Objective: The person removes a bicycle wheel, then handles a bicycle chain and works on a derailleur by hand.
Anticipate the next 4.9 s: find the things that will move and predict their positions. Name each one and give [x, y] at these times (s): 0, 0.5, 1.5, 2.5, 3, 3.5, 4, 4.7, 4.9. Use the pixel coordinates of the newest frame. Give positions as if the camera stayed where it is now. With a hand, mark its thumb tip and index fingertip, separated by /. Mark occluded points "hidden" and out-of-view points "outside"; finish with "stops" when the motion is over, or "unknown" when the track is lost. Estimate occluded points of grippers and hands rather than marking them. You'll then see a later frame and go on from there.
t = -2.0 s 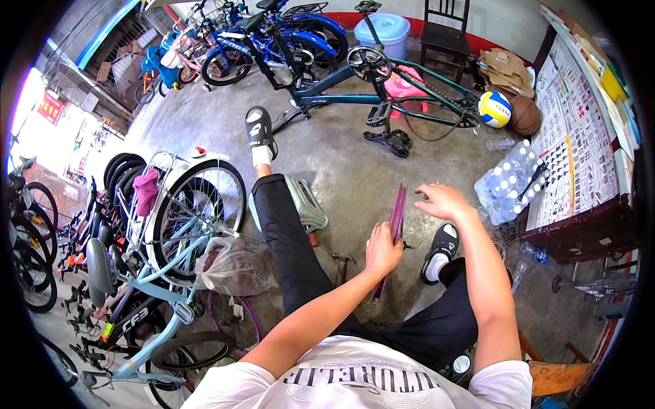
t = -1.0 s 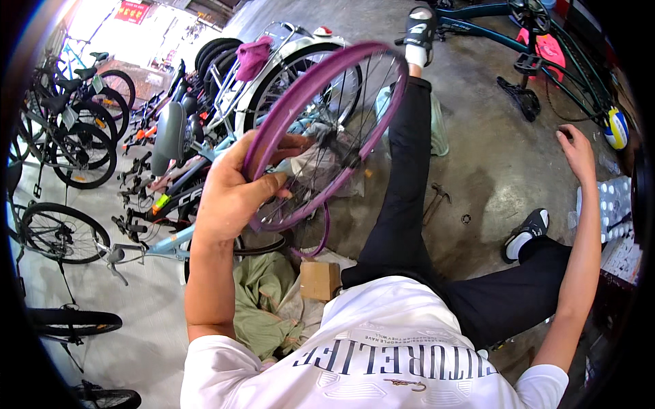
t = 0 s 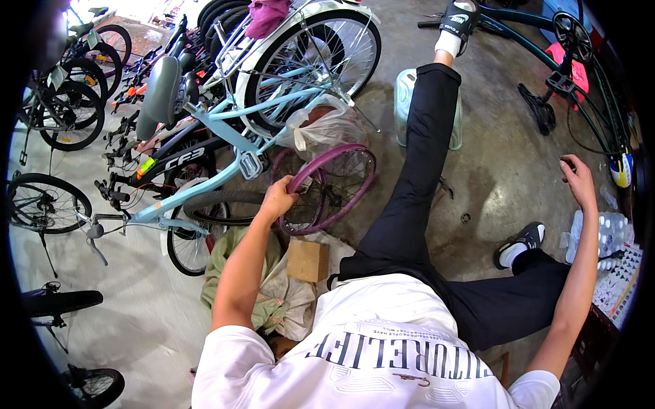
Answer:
teal bicycle frame: [563, 57] [563, 57] [563, 57] [563, 57] [561, 48] [540, 63] [534, 60] [518, 66] [528, 76]
left hand: [297, 196]/[295, 181] [282, 178]/[271, 167] [295, 157]/[285, 142] [568, 133]/[567, 127] [591, 96]/[590, 104] [544, 122]/[542, 134] [543, 138]/[529, 134] [512, 149]/[500, 144] [520, 167]/[508, 159]
right hand: [563, 163]/[563, 160] [557, 167]/[558, 164] [549, 173]/[551, 165] [571, 193]/[576, 185] [598, 184]/[601, 180] [613, 176]/[613, 175] [565, 124]/[559, 133] [541, 137]/[543, 157] [547, 153]/[547, 172]

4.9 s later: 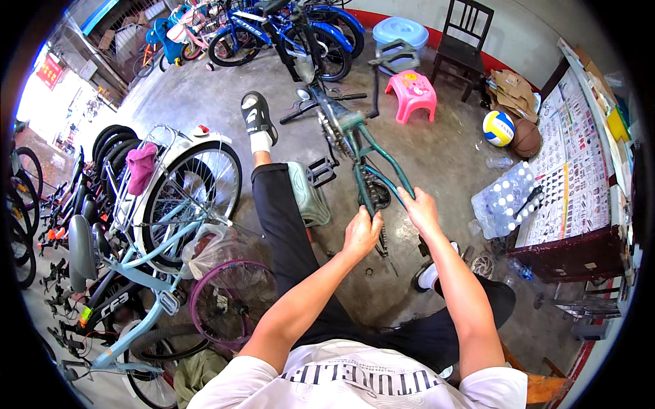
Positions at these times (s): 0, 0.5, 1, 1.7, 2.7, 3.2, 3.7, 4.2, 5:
teal bicycle frame: [355, 137] [390, 143] [404, 144] stops
bicycle chain: [366, 179] [366, 179] [366, 179] [366, 179] [381, 203] [378, 203] [391, 218] [397, 211] [419, 161]
left hand: [380, 214]/[368, 213] [385, 220]/[372, 212] [366, 210]/[354, 205] [381, 204]/[372, 202] [357, 253]/[360, 237] [351, 274]/[344, 268] [379, 292]/[375, 285] [397, 296]/[399, 278] [416, 227]/[413, 194]
right hand: [399, 187]/[410, 201] [414, 204]/[416, 220] [403, 210]/[396, 222] [416, 199]/[413, 213] [433, 192]/[442, 192] [432, 190]/[441, 189] [427, 188]/[436, 188] [394, 205]/[404, 204] [420, 85]/[419, 96]

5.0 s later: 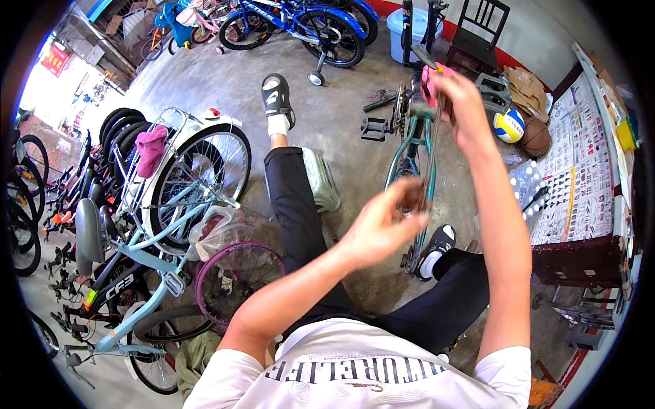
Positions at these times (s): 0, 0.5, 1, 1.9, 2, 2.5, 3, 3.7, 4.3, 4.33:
bicycle chain: [431, 153] [407, 78] [377, 102] [382, 221] [401, 215] [416, 199] [421, 188] [411, 169] stops
left hand: [425, 218]/[423, 185] [405, 102]/[405, 103] [375, 129]/[381, 128] [385, 272]/[385, 242] [368, 264]/[371, 243] [352, 233]/[348, 220] [353, 204]/[351, 201] [375, 170]/[372, 162] [385, 185]/[378, 177] [387, 184]/[379, 176]
right hand: [434, 78]/[433, 88] [403, 40]/[404, 48] [366, 82]/[375, 84] [426, 207]/[424, 194] [464, 199]/[459, 188] [477, 170]/[476, 171] [491, 151]/[488, 153] [445, 174]/[446, 167] stops

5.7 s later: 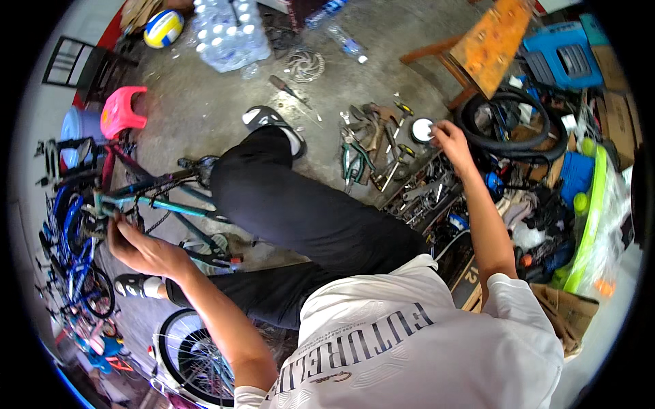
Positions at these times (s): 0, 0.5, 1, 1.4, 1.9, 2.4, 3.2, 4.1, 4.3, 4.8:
left hand: [124, 221]/[119, 216] [366, 127]/[357, 116] [329, 118]/[321, 119] [322, 117]/[313, 117] [324, 118]/[316, 119] [337, 110]/[328, 110] [350, 108]/[339, 105] [353, 107]/[340, 105] [355, 107]/[342, 105] [358, 108]/[345, 104]
right hand: [431, 127]/[429, 128] [429, 217]/[431, 215] [401, 234]/[401, 232] [395, 238]/[394, 237] [400, 235]/[399, 232] [395, 212]/[398, 193] [414, 233]/[412, 214] [414, 218]/[406, 209] [422, 222]/[415, 210] [407, 208]/[408, 207]

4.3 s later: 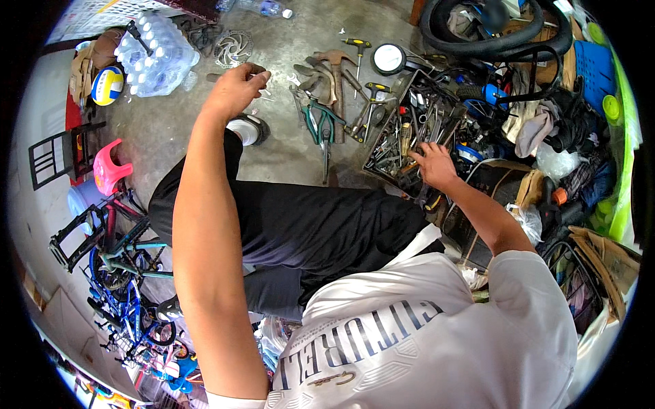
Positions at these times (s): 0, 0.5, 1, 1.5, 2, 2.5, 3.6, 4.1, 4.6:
metal chain breaker tool: hidden hidden [404, 147] [428, 94] [388, 92] hidden [82, 124] [167, 274] [147, 267]
left hand: [267, 73]/[260, 76] [271, 72]/[263, 73] [270, 70]/[261, 69] [261, 67]/[253, 66] [274, 54]/[263, 49] [281, 43]/[272, 43] [146, 278]/[140, 268] [169, 280]/[165, 268] [148, 272]/[144, 257]
right hand: [424, 165]/[412, 153] [403, 153]/[404, 151] [401, 151]/[407, 142] [424, 104]/[432, 98] [368, 90]/[383, 94] [350, 94]/[358, 80] [90, 130]/[79, 114] [149, 284]/[139, 293] [134, 244]/[128, 254]

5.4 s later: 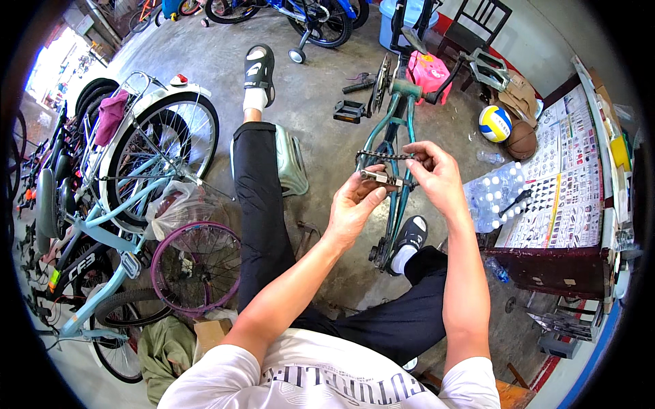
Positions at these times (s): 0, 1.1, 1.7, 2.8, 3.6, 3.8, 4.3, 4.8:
bicycle chain: [391, 156] [380, 164] [381, 164] [378, 168] [375, 170] [376, 170] [376, 169] [381, 175]
metal chain breaker tool: [382, 179] [379, 185] [380, 186] [387, 189] [384, 190] [382, 189] [371, 189] [374, 192]
left hand: [384, 190]/[383, 171] [368, 196]/[374, 179] [376, 199]/[363, 171] [387, 196]/[385, 189] [380, 197]/[378, 190] stops
right hand: [411, 165]/[408, 153] [397, 180]/[394, 161] [398, 177]/[396, 161] [401, 161]/[397, 164] [397, 161]/[397, 179] [395, 162]/[396, 184] [398, 162]/[392, 177] [414, 179]/[405, 166]

